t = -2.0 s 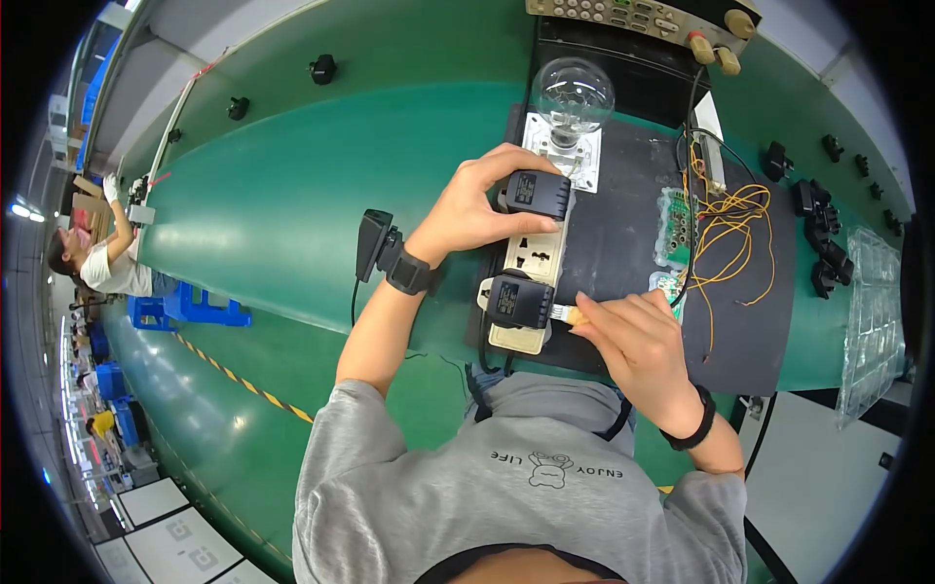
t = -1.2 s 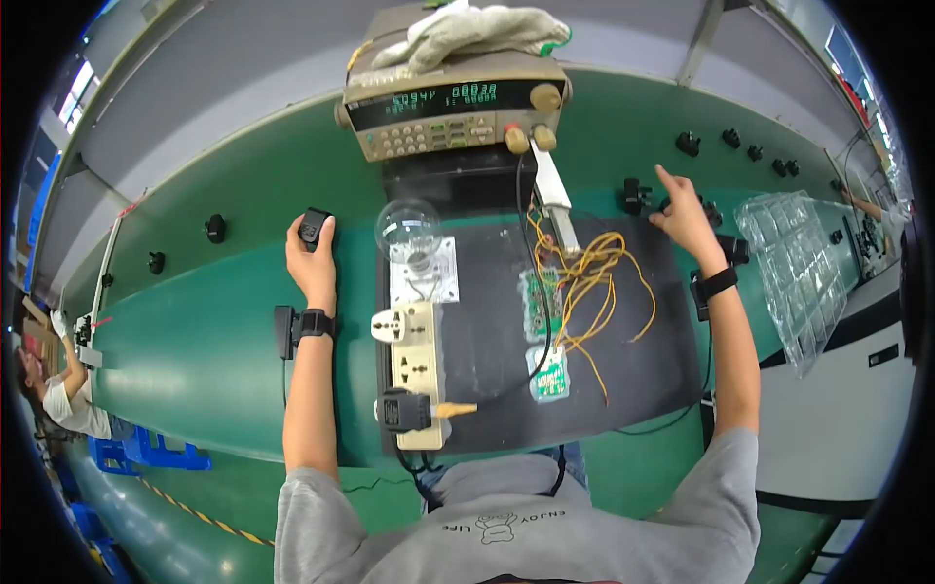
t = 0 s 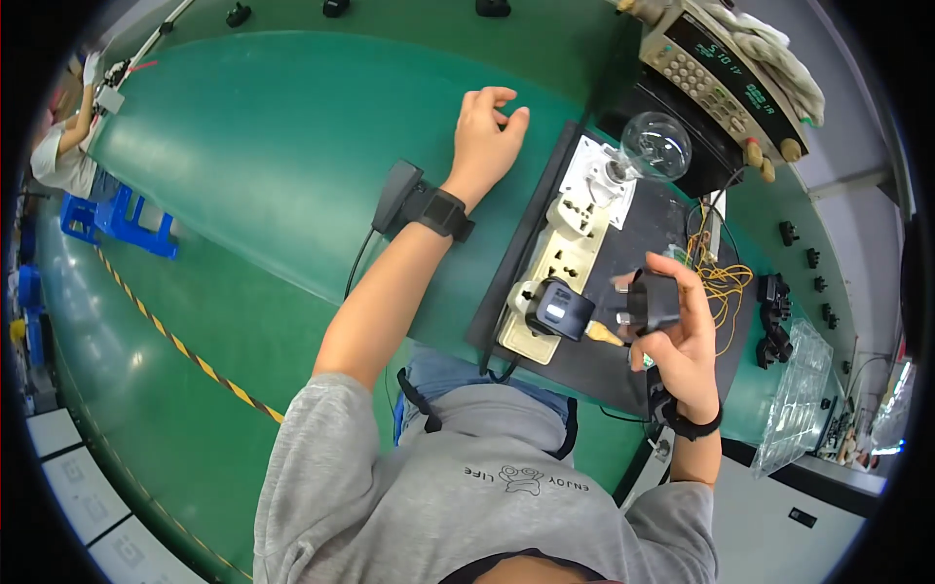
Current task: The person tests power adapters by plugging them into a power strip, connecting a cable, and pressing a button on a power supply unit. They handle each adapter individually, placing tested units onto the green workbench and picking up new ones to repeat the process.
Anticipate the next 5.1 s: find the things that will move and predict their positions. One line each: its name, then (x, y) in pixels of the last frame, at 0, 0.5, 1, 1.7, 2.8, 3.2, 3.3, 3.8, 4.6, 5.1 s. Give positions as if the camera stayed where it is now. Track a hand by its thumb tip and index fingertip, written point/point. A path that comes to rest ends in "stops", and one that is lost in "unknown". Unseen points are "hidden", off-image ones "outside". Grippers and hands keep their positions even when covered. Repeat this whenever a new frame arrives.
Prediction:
black power adapter: (561, 310) (561, 310) (564, 316) (498, 98) outside stops
black power adapter: (652, 301) (601, 221) stops
black power adapter: (787, 232) (787, 232) (787, 232) (787, 232) (787, 232) (787, 232) (787, 232) (740, 193) (572, 303) (560, 316)
black test cable with yellow USB plug: (602, 334) (602, 334) (597, 335) (628, 244) stops
left hand: (524, 112)/(510, 98) (529, 120)/(518, 109) (555, 340)/(576, 281) (512, 127)/(496, 80) (459, 42)/(426, 25) (446, 50)/(418, 37) (456, 50)/(429, 34) (460, 52)/(433, 34) (481, 97)/(458, 80) (525, 104)/(511, 98)
right hand: (638, 340)/(648, 251) (602, 254)/(614, 196) (600, 346)/(613, 308) (631, 259)/(636, 244) (632, 259)/(635, 245) (744, 235)/(759, 208) (763, 228)/(779, 208) (734, 200)/(752, 192) (574, 335)/(588, 260) (566, 350)/(569, 269)

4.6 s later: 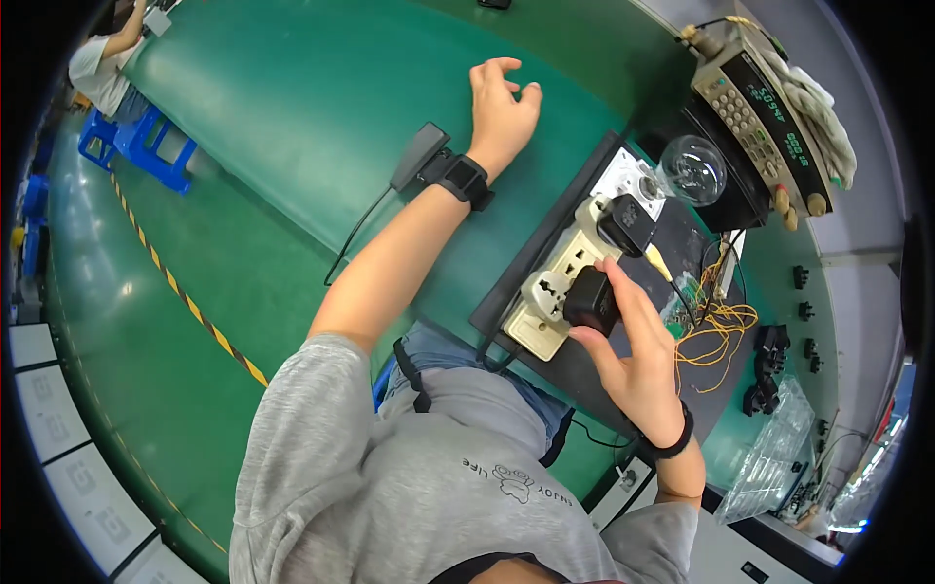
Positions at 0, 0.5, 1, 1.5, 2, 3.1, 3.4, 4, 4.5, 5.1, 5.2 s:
black power adapter: (627, 223) (627, 223) (622, 227) (609, 105) (550, 89) (605, 26) stops
black power adapter: (590, 301) (565, 300) (574, 307) (574, 307) (574, 307) (574, 307) (574, 307) (574, 307) (574, 307) (570, 311) (586, 316)
black power adapter: hidden hidden hidden hidden hidden (778, 338) (729, 261) (686, 233) (631, 222) stops
black test cable with yellow USB plug: (657, 261) (657, 261) (657, 261) (592, 343) (593, 340) (610, 340) (610, 340) (610, 340) (610, 340) (631, 320) (655, 297)
left hand: (533, 89)/(513, 67) (575, 104)/(562, 96) (613, 272)/(641, 218) (614, 145)/(616, 96) (572, 104)/(547, 79) (556, 74)/(536, 51) (668, 278)/(723, 199) (656, 267)/(715, 191) (641, 157)/(645, 117) (536, 345)/(576, 287) (534, 357)/(584, 274)
right hand: (583, 335)/(613, 262) (572, 348)/(594, 266) (638, 296)/(663, 255) (603, 361)/(612, 341) (592, 359)/(609, 336) (772, 342)/(791, 334) (750, 275)/(741, 230) (674, 267)/(693, 212) (627, 257)/(641, 201) (636, 339)/(642, 317) (653, 318)/(661, 297)

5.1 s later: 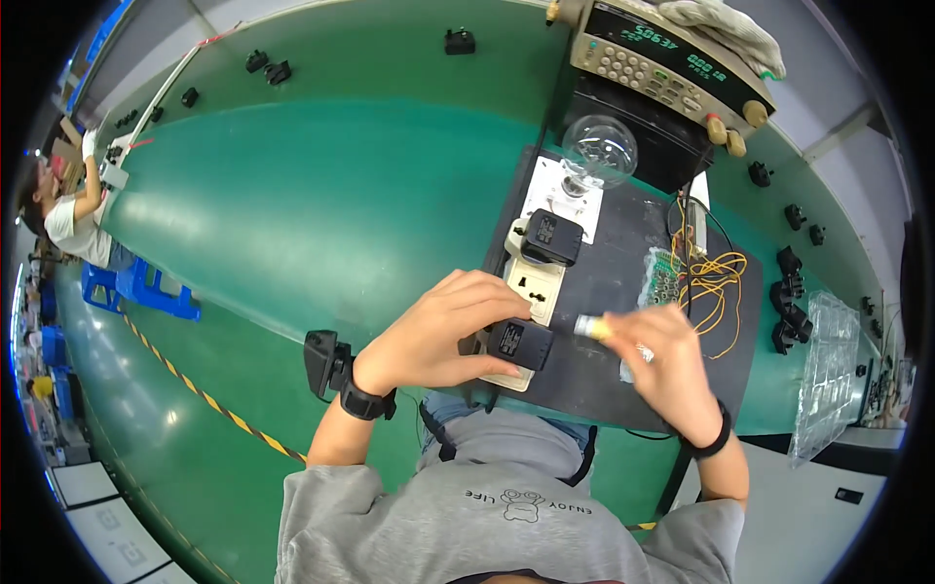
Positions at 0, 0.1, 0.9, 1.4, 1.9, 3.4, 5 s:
black power adapter: (519, 343) (509, 350) (458, 93) (401, 69) stops
black power adapter: (817, 234) (817, 234) (817, 234) (817, 234) (817, 234) (787, 215) (612, 282)
black power adapter: (760, 174) (760, 174) (760, 174) (749, 170) (742, 168) (761, 250) (761, 250)
black power adapter: (795, 216) (795, 216) (795, 216) (795, 216) (777, 199) (788, 261) (788, 261)
black test cable with yellow USB plug: (593, 327) (613, 295) (597, 259) stops
left hand: (510, 379)/(526, 316) (496, 394)/(512, 308) (476, 103)/(451, 83) (465, 97)/(424, 67) (467, 90)/(428, 63) (458, 85)/(414, 66) (590, 252)/(607, 213)
right hand: (612, 340)/(610, 317) (625, 313)/(625, 290) (685, 240)/(697, 224) (695, 142)/(717, 132) (752, 184)/(761, 185) (787, 232)/(785, 214) (604, 306)/(628, 231)

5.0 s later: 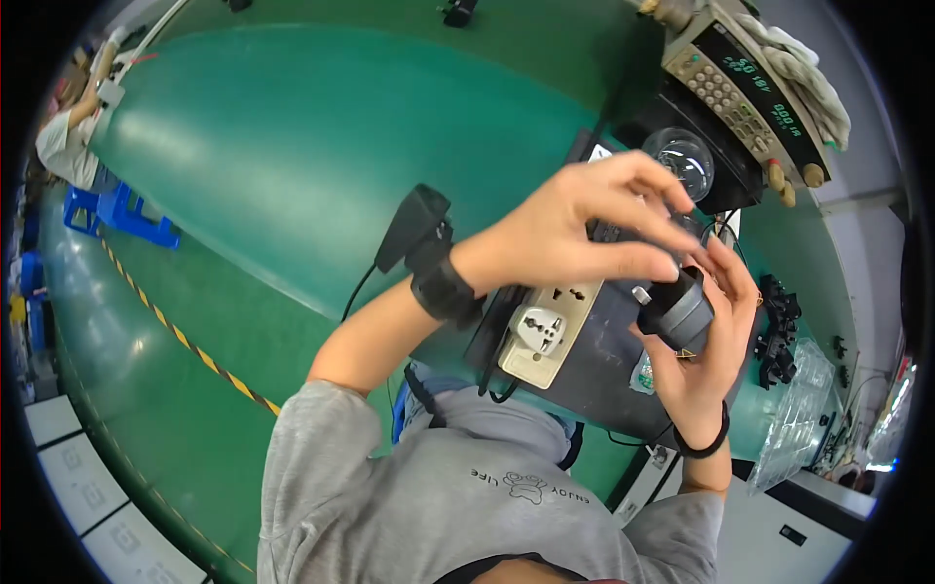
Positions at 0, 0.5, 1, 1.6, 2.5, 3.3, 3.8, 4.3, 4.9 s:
black power adapter: (614, 231) (614, 231) (609, 238) (555, 104) (501, 42) (497, 23) stops
black power adapter: (675, 310) (554, 337) (563, 341) (563, 341) (563, 341) (563, 341) (563, 341) (563, 341) (546, 337)
black power adapter: hidden hidden hidden hidden (786, 342) (788, 352) (647, 263) (599, 238) (601, 241)
black test cable with yellow USB plug: (642, 271) (642, 271) (639, 269) (596, 362) (605, 361) (605, 361) (605, 361) (605, 361) (654, 282)
left hand: (658, 272)/(682, 237) (635, 205)/(641, 185) (595, 273)/(618, 230) (558, 120)/(542, 85) (515, 47)/(485, 26) (500, 86)/(480, 63) (523, 110)/(499, 82) (529, 112)/(511, 89) (540, 376)/(566, 318)
right hand: (643, 320)/(695, 259) (564, 377)/(572, 305) (632, 296)/(649, 268) (599, 381)/(608, 358) (719, 348)/(745, 319) (774, 361)/(792, 336) (644, 295)/(659, 222) (594, 273)/(601, 213) (654, 301)/(659, 281)

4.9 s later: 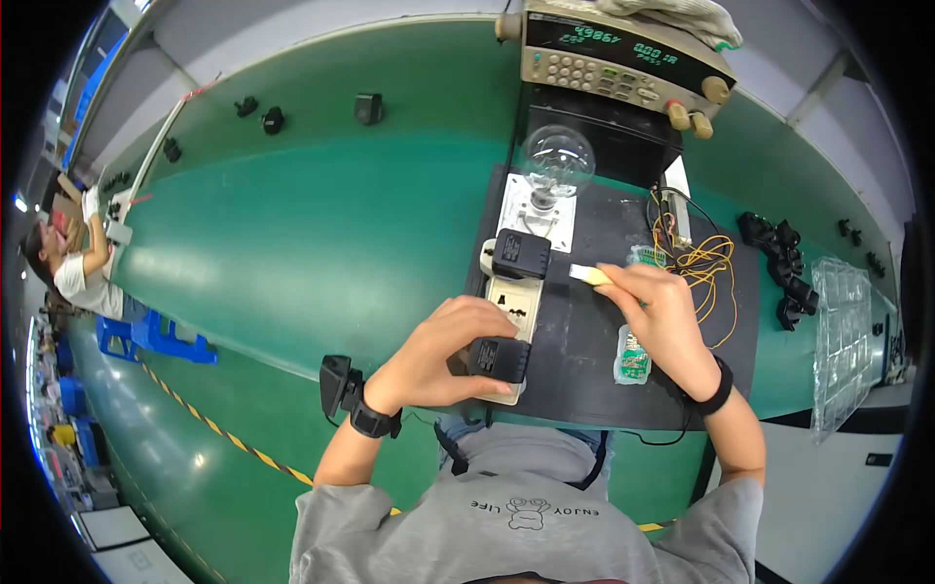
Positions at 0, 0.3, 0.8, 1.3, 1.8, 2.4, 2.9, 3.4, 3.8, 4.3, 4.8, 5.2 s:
black power adapter: (498, 358) (447, 353) (423, 145) (324, 118) stops
black power adapter: (520, 254) (520, 254) (520, 254) (520, 254) (520, 254) (520, 254) (520, 254) (520, 257) (519, 260) (520, 255) (515, 257) (410, 158)
black power adapter: (754, 228) (754, 228) (754, 228) (748, 218) (726, 254) (513, 357) (501, 359) stops
black test cable with yellow USB plug: (590, 274) (566, 270) (567, 271) (567, 271) (567, 271) (567, 271) (567, 271) (562, 268) (559, 273) (558, 271) (580, 282) (554, 365)
left hand: (508, 394)/(512, 336) (465, 407)/(465, 320) (430, 152)/(406, 131) (412, 118)/(369, 101) (402, 163)/(371, 152) (415, 159)/(385, 148) (447, 166)/(428, 147) (541, 301)/(541, 246) (534, 302)/(539, 250) (530, 299)/(537, 245) (519, 287)/(527, 232) (422, 147)/(414, 133)
right hand: (608, 292)/(606, 271) (581, 287)/(578, 264) (631, 256)/(637, 216) (735, 225)/(756, 212) (741, 260)/(712, 222) (539, 390)/(507, 335) (554, 344)/(539, 291) (570, 286)/(574, 262) (566, 291)/(585, 286) (562, 293)/(581, 282) (596, 300)/(606, 290) (571, 380)/(569, 352)

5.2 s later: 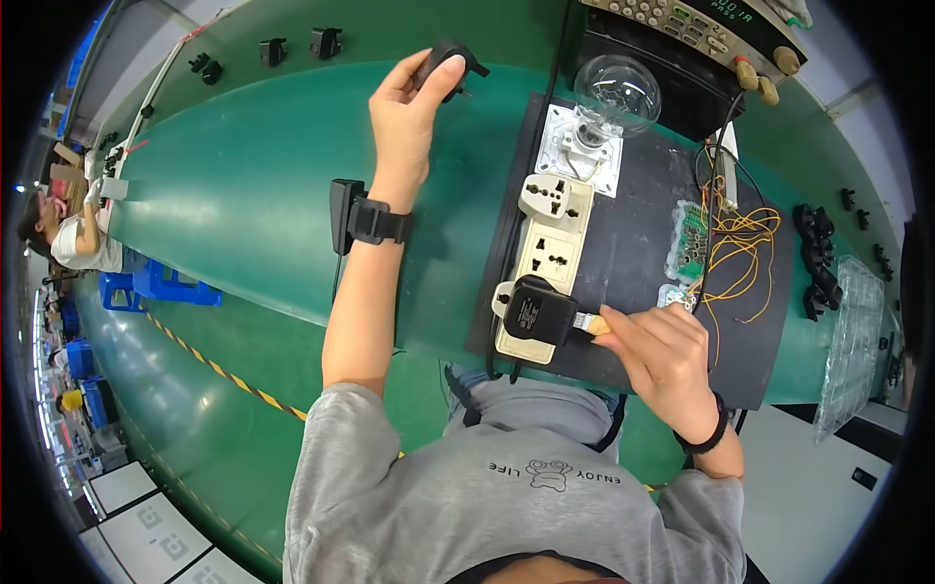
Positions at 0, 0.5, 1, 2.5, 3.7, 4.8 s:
black power adapter: (446, 69) (449, 91) (460, 77) (376, 17) stops
black power adapter: (539, 312) (539, 312) (539, 312) (539, 312) (534, 313) (419, 31)
black power adapter: hidden hidden hidden (641, 193) (567, 199) (567, 199)
black test cable with yellow USB plug: (592, 324) (592, 335) (584, 331) (601, 329) (599, 283) (552, 224)
left hand: (455, 63)/(444, 51) (471, 88)/(448, 82) (457, 73)/(432, 70) (469, 88)/(432, 70) (533, 350)/(546, 286) (435, 40)/(398, 26)
right hand: (608, 342)/(611, 311) (607, 353)/(613, 322) (596, 354)/(612, 315) (650, 232)/(650, 166) (631, 308)/(631, 280) (810, 272)/(824, 237)

